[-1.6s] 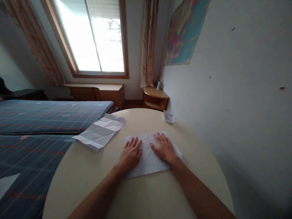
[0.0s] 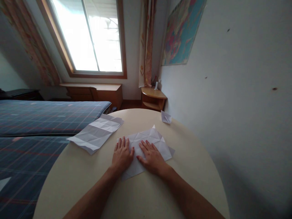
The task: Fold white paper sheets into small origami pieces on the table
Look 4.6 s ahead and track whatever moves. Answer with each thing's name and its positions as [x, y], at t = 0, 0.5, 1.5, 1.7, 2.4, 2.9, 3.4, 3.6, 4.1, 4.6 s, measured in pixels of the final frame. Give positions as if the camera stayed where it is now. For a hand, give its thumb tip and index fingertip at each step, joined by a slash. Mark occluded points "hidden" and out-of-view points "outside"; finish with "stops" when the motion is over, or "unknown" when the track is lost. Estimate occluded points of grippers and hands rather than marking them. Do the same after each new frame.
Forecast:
left hand: [132, 147]/[128, 139] [136, 152]/[137, 141] [136, 148]/[129, 135] [135, 146]/[127, 132] [123, 137]/[124, 140] [130, 142]/[125, 133] [139, 153]/[140, 144] stops
right hand: [138, 156]/[139, 143] [153, 142]/[156, 135] [145, 151]/[141, 143] [147, 148]/[143, 143] [156, 139]/[154, 137] [156, 140]/[155, 141] [151, 144]/[149, 137] [142, 152]/[142, 142] [143, 150]/[143, 140] [152, 145]/[153, 136]

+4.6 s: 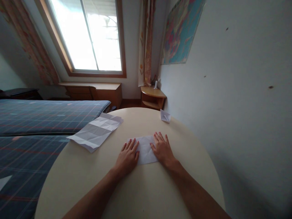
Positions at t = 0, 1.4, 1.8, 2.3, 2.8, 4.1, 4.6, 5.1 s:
white paper sheet: [145, 150] [140, 155] [140, 156] [142, 144] [142, 141] [142, 143] [146, 150] [147, 153]
left hand: [138, 152]/[139, 142] [132, 147]/[132, 138] [132, 145]/[133, 139] [130, 139]/[130, 140] [131, 139]/[131, 141] [131, 139]/[130, 139] [136, 141]/[134, 140] [136, 145]/[134, 146]
right hand: [151, 143]/[152, 135] [144, 158]/[142, 144] [144, 159]/[141, 143] [149, 142]/[160, 128] [152, 137]/[152, 138] [153, 137]/[153, 137] [152, 136]/[154, 135] [155, 138]/[153, 135]

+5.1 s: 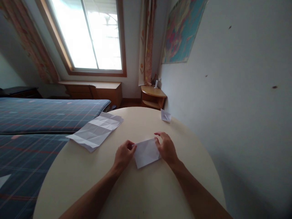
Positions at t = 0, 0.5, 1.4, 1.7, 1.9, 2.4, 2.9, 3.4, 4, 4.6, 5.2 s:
white paper sheet: [147, 153] [147, 152] [146, 151] [147, 152] [144, 151] [144, 151] [145, 150] [145, 148] [141, 145] stops
left hand: [136, 145]/[134, 146] [138, 149]/[141, 142] [141, 155]/[142, 144] [141, 155]/[140, 144] [140, 154]/[139, 143] [132, 152]/[131, 143] [137, 163]/[143, 153] [134, 154]/[143, 149] [132, 145]/[132, 144] [133, 148]/[136, 137] [134, 150]/[137, 142]
right hand: [156, 138]/[154, 135] [140, 153]/[140, 143] [142, 154]/[141, 143] [150, 146]/[153, 136] [144, 151]/[142, 140] [148, 148]/[148, 138] [148, 148]/[147, 139] [145, 157]/[140, 152] [146, 148]/[142, 144] [139, 167]/[136, 150] [141, 163]/[141, 144]

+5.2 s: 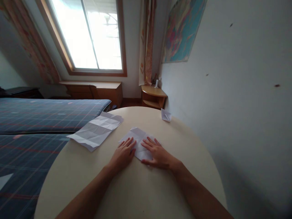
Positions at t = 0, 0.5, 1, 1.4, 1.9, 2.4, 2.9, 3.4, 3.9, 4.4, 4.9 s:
left hand: [134, 150]/[137, 142] [139, 161]/[143, 149] [138, 154]/[141, 150] [136, 151]/[140, 148] [136, 151]/[140, 148] [139, 155]/[144, 152] stops
right hand: [141, 163]/[141, 144] [145, 165]/[142, 146] [147, 154]/[144, 150] [149, 144]/[146, 140] [150, 146]/[143, 141] [143, 151]/[142, 142] [146, 149]/[146, 139] [143, 152]/[147, 139] [142, 154]/[148, 138] [148, 147]/[148, 139] [149, 147]/[146, 140]

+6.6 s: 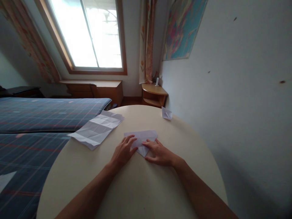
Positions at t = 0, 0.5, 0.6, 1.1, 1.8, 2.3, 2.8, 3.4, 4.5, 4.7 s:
left hand: [136, 147]/[138, 139] [138, 151]/[140, 141] [138, 151]/[140, 142] [140, 154]/[141, 141] [130, 145]/[126, 136] [137, 149]/[137, 138] [139, 153]/[138, 140] [141, 155]/[139, 140] [139, 153]/[139, 141] [139, 153]/[139, 141]
right hand: [146, 159]/[141, 144] [145, 158]/[141, 145] [145, 158]/[141, 145] [144, 157]/[140, 144] [143, 158]/[139, 144] [143, 155]/[139, 143] [145, 153]/[140, 143] [145, 154]/[139, 143] [143, 157]/[139, 142] [144, 156]/[139, 143]

